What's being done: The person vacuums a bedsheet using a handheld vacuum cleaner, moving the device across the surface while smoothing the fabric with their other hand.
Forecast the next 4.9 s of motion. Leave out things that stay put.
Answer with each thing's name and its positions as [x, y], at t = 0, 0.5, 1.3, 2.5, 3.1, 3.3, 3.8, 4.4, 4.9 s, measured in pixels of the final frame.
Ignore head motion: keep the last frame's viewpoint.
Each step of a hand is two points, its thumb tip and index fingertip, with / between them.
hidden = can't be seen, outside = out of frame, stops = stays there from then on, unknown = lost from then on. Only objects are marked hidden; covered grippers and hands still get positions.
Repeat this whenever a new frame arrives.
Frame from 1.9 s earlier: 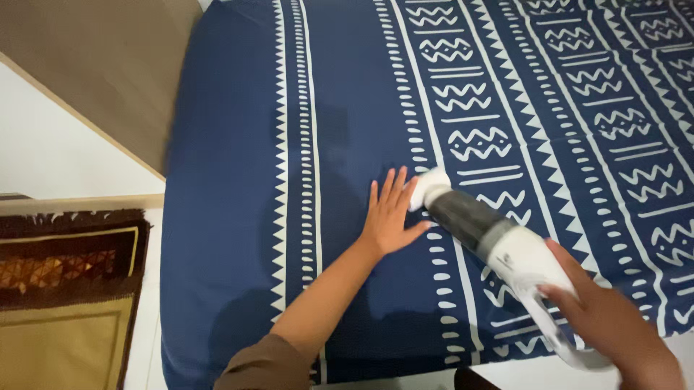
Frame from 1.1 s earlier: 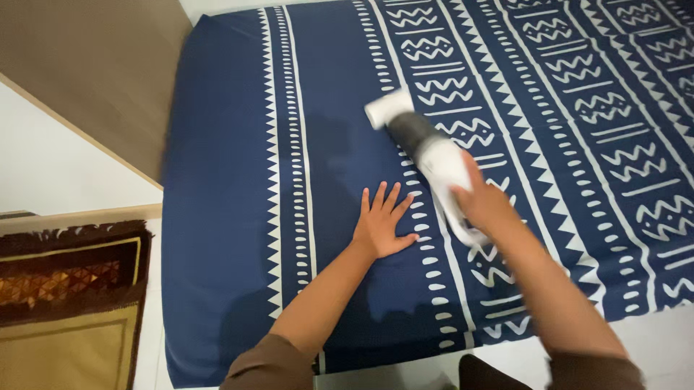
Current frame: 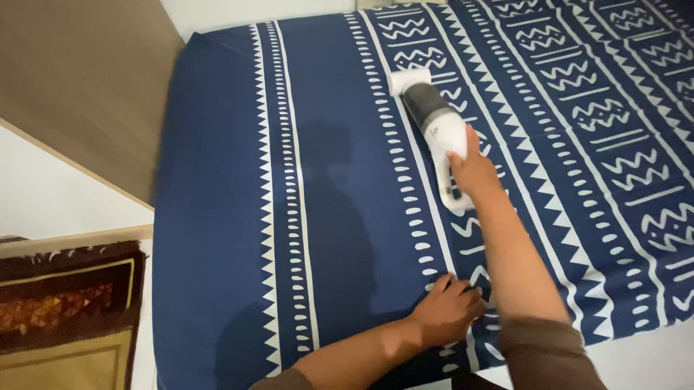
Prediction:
white and grey handheld vacuum cleaner: [440, 125] [543, 242] [484, 158] [435, 158] [500, 217] [396, 169] [420, 182] [437, 190] [398, 185]
left hand: [471, 323]/[483, 309] [473, 323]/[476, 319] [466, 325]/[469, 321] [467, 328]/[476, 321] stops
right hand: [451, 153]/[472, 124] [581, 281]/[605, 246] [497, 193]/[522, 161] [460, 191]/[470, 151] [541, 257]/[550, 212] [421, 205]/[431, 161] [458, 213]/[465, 174] [480, 218]/[484, 177] [433, 212]/[434, 171]

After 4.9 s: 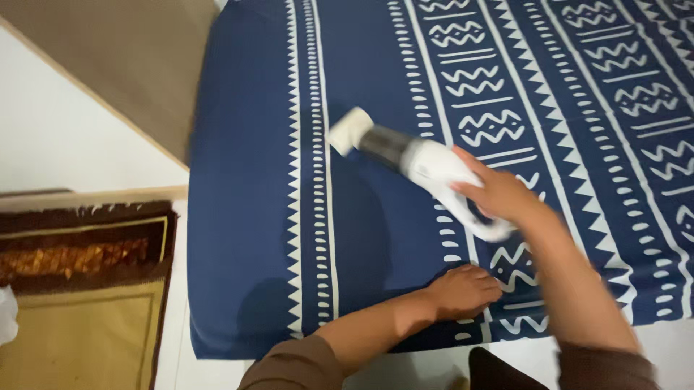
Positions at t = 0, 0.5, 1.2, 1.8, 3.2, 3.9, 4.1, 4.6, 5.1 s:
white and grey handheld vacuum cleaner: [420, 160] [603, 250] [494, 137] [577, 231] [563, 136] [595, 265] [544, 179] [487, 128] [548, 224]
left hand: [486, 304]/[493, 298] [486, 302]/[491, 299] [486, 303]/[489, 299] [483, 304]/[493, 299] [516, 305]/[508, 305] [518, 305]/[512, 305] [519, 305]/[515, 305] [529, 313]/[528, 302] [445, 210]/[437, 204]
right hand: [454, 188]/[457, 148] [645, 301]/[663, 264] [507, 169]/[532, 137] [611, 280]/[650, 248] [572, 171]/[606, 147] [634, 321]/[666, 279] [572, 222]/[598, 179] [500, 162]/[528, 123] [589, 270]/[608, 230]

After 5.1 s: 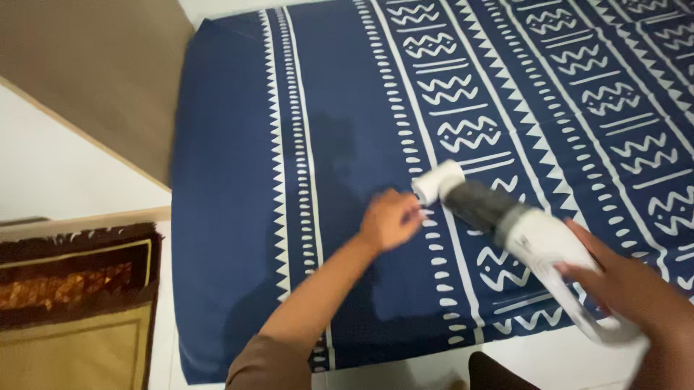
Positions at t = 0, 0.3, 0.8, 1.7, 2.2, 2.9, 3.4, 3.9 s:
white and grey handheld vacuum cleaner: [518, 227] [429, 147] [459, 197] [348, 125] [429, 226] [376, 178] [560, 275] [480, 145]
left hand: [420, 218]/[414, 213] [410, 224]/[401, 189] [408, 275]/[415, 235] [420, 317]/[439, 280] [419, 335]/[450, 310] [402, 340]/[432, 311] [439, 288]/[447, 258] [481, 301]/[480, 268]
right hand: [558, 270]/[573, 230] [449, 178]/[467, 139] [494, 232]/[504, 191] [358, 151]/[376, 119] [461, 259]/[471, 214] [404, 208]/[411, 168] [600, 331]/[622, 286] [488, 172]/[519, 144]

